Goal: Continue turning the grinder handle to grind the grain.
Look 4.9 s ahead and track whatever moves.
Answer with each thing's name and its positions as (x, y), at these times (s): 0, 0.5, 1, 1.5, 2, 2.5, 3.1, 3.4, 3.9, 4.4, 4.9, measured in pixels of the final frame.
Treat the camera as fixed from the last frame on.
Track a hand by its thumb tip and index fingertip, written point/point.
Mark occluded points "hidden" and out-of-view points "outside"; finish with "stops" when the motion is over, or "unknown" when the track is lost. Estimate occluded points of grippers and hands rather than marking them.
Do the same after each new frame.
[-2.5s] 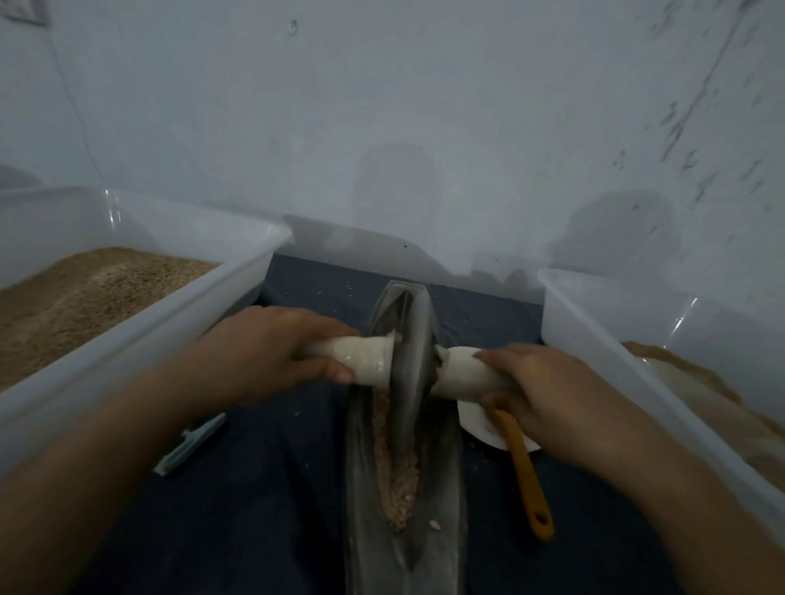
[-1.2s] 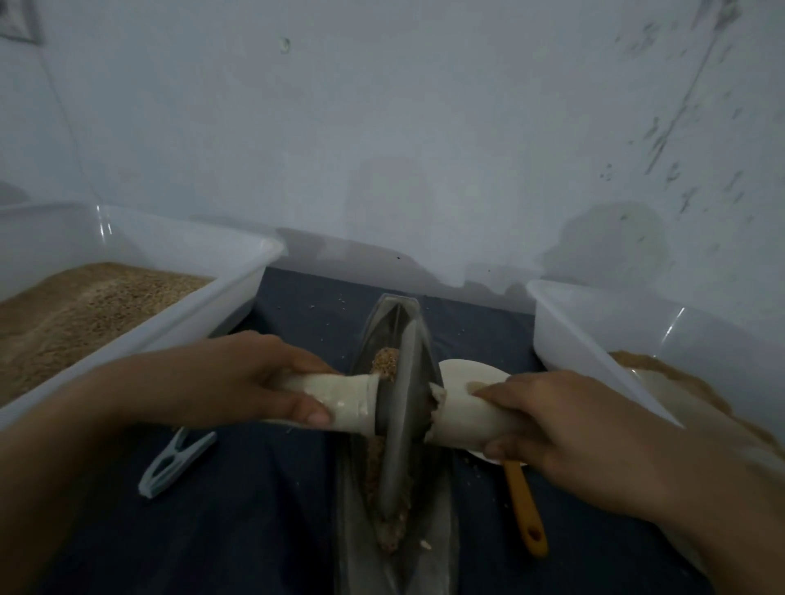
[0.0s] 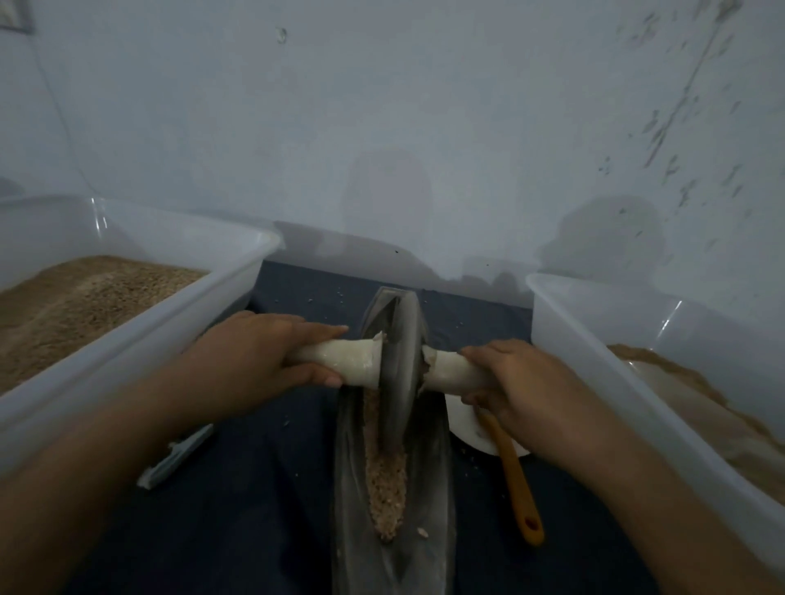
metal grinding wheel with white handles: (401, 367) (403, 364) (411, 411) (402, 369) (400, 359) (406, 405) (404, 399) (401, 370) (406, 406) (402, 359) (398, 369)
left hand: (342, 383)/(364, 322) (346, 378)/(360, 315) (333, 414)/(375, 370) (346, 386)/(365, 323) (349, 371)/(358, 313) (336, 409)/(360, 387) (330, 410)/(367, 376) (343, 380)/(359, 333) (338, 404)/(364, 385) (347, 369)/(359, 304) (344, 381)/(359, 329)
right hand: (454, 383)/(440, 346) (463, 376)/(445, 336) (478, 452)/(467, 422) (455, 387)/(442, 348) (460, 370)/(444, 328) (472, 434)/(464, 410) (471, 430)/(465, 405) (459, 382)/(444, 348) (477, 444)/(467, 421) (456, 375)/(444, 330) (460, 382)/(440, 341)

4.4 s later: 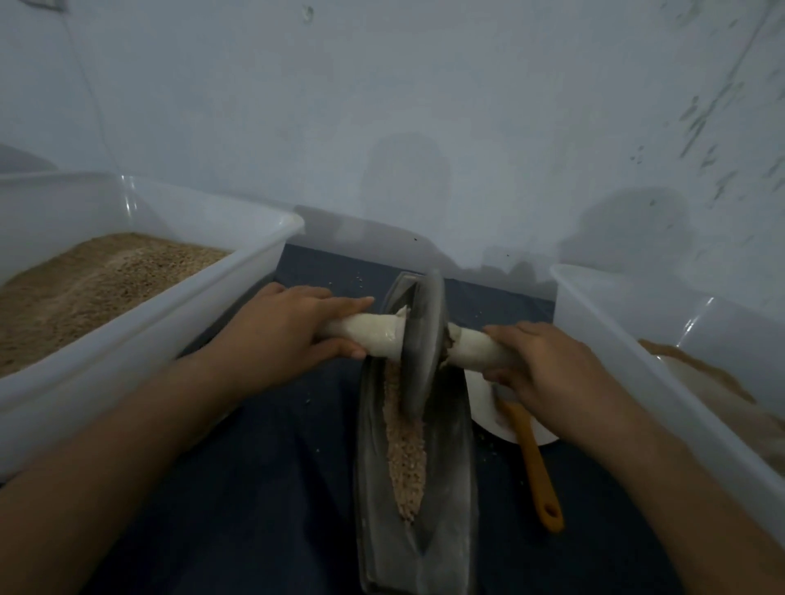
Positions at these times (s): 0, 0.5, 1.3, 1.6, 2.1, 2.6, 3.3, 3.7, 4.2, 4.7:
metal grinding wheel with white handles: (424, 342) (421, 352) (424, 345) (426, 364) (424, 337) (425, 379) (432, 390) (425, 340) (424, 361) (436, 394)
left hand: (371, 349)/(383, 286) (368, 360)/(382, 311) (366, 351)/(378, 298) (365, 378)/(391, 328) (370, 343)/(382, 283) (365, 382)/(394, 352) (359, 388)/(391, 363) (372, 344)/(384, 284) (368, 369)/(395, 328) (353, 394)/(397, 356)
right hand: (478, 361)/(467, 315) (483, 367)/(463, 326) (481, 358)/(466, 320) (487, 392)/(474, 358) (484, 358)/(468, 314) (493, 406)/(476, 379) (502, 434)/(483, 405) (477, 359)/(466, 317) (487, 384)/(474, 355) (502, 442)/(487, 415)

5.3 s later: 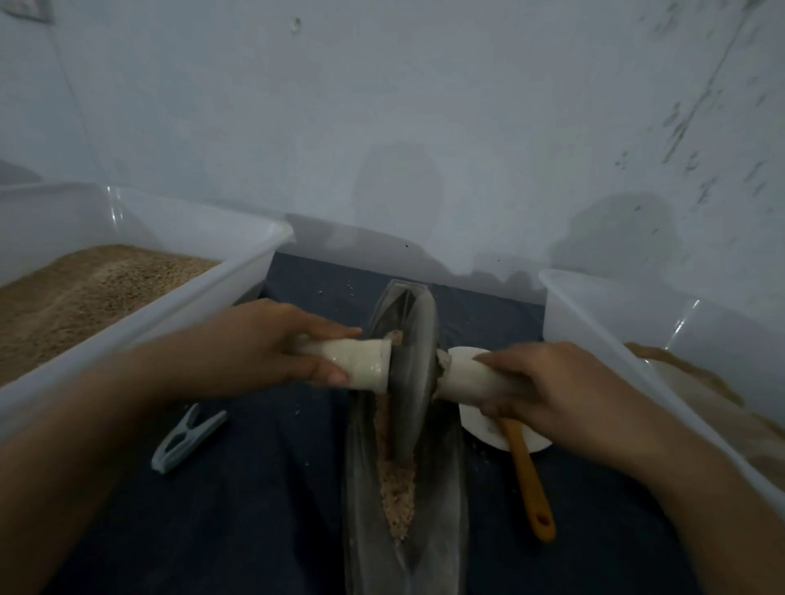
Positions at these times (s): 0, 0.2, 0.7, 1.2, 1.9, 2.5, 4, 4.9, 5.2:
metal grinding wheel with white handles: (415, 371) (416, 400) (413, 363) (412, 350) (411, 351) (415, 378) (413, 386) (413, 353) (414, 373)
left hand: (353, 380)/(379, 338) (339, 395)/(374, 377) (362, 373)/(379, 320) (359, 359)/(376, 297) (362, 359)/(380, 297) (361, 377)/(383, 339) (351, 385)/(383, 356) (357, 364)/(373, 306) (362, 380)/(385, 332)
right hand: (471, 398)/(455, 357) (487, 441)/(464, 402) (467, 387)/(451, 341) (464, 362)/(457, 308) (460, 362)/(458, 308) (460, 397)/(455, 379) (465, 410)/(457, 389) (461, 368)/(456, 332) (463, 396)/(456, 359)

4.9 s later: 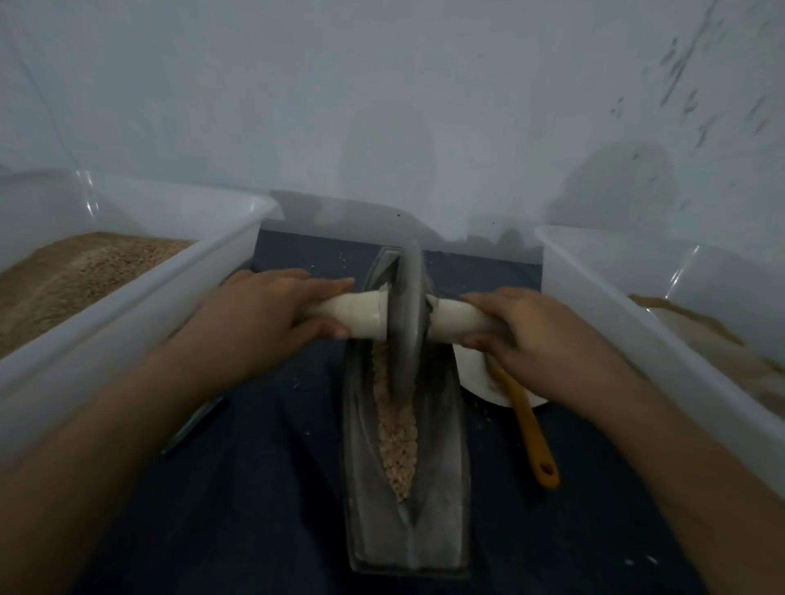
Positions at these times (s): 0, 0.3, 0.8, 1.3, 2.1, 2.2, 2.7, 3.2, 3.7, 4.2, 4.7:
metal grinding wheel with white handles: (407, 318) (409, 337) (408, 316) (411, 344) (408, 341) (408, 321) (412, 363) (405, 324) (406, 317) (409, 362) (406, 322)
left hand: (349, 332)/(363, 273) (354, 346)/(376, 297) (351, 336)/(365, 268) (347, 346)/(376, 312) (347, 342)/(375, 307) (349, 342)/(371, 274) (328, 369)/(375, 320) (351, 343)/(371, 281) (350, 329)/(364, 265) (330, 372)/(375, 331) (353, 336)/(367, 272)
right hand: (458, 329)/(451, 294) (461, 356)/(452, 321) (458, 323)/(451, 281) (463, 360)/(448, 326) (461, 356)/(449, 324) (456, 328)/(446, 289) (473, 391)/(456, 355) (454, 340)/(442, 301) (456, 325)/(445, 283) (473, 395)/(452, 363) (455, 336)/(443, 295)

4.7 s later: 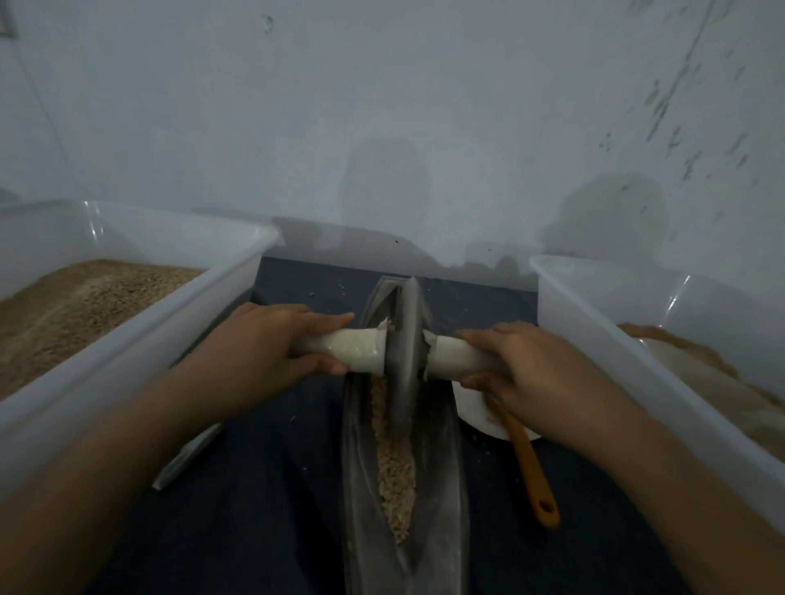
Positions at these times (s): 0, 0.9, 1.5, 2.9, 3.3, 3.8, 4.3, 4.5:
metal grinding wheel with white handles: (405, 353) (410, 384) (404, 350) (406, 345) (414, 399) (405, 352) (407, 358) (404, 347)
left hand: (352, 368)/(367, 304) (348, 388)/(375, 349) (353, 369)/(371, 303) (353, 359)/(367, 286) (329, 402)/(377, 342) (358, 370)/(371, 301) (348, 377)/(374, 313) (350, 362)/(369, 293)
right hand: (453, 367)/(441, 326) (469, 414)/(448, 378) (452, 365)/(442, 317) (454, 356)/(442, 308) (476, 430)/(451, 391) (452, 364)/(440, 315) (453, 366)/(439, 327) (451, 357)/(442, 304)

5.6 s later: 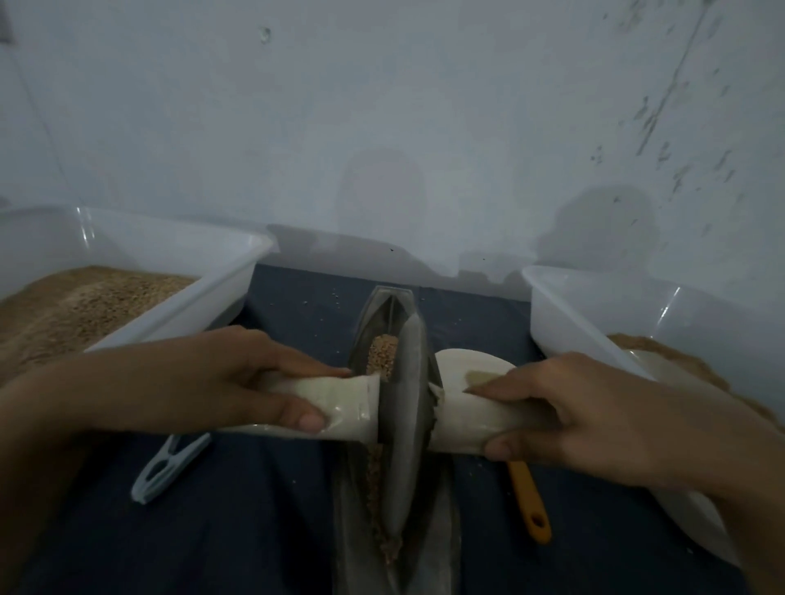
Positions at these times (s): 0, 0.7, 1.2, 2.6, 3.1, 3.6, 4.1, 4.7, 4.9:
metal grinding wheel with white handles: (406, 413) (401, 402) (396, 349) (398, 372) (404, 405) (400, 369) (399, 361) (405, 393) (396, 355)
left hand: (327, 419)/(373, 368) (326, 401)/(365, 349) (344, 364)/(355, 296) (335, 383)/(361, 337) (327, 414)/(372, 364) (345, 382)/(366, 326) (344, 370)/(359, 321) (349, 412)/(380, 362) (340, 367)/(355, 309)
right hand: (468, 452)/(446, 430) (460, 429)/(436, 390) (447, 358)/(440, 307) (447, 380)/(431, 336) (468, 445)/(457, 416) (453, 390)/(443, 339) (452, 380)/(444, 328) (459, 423)/(441, 385) (449, 371)/(443, 322)

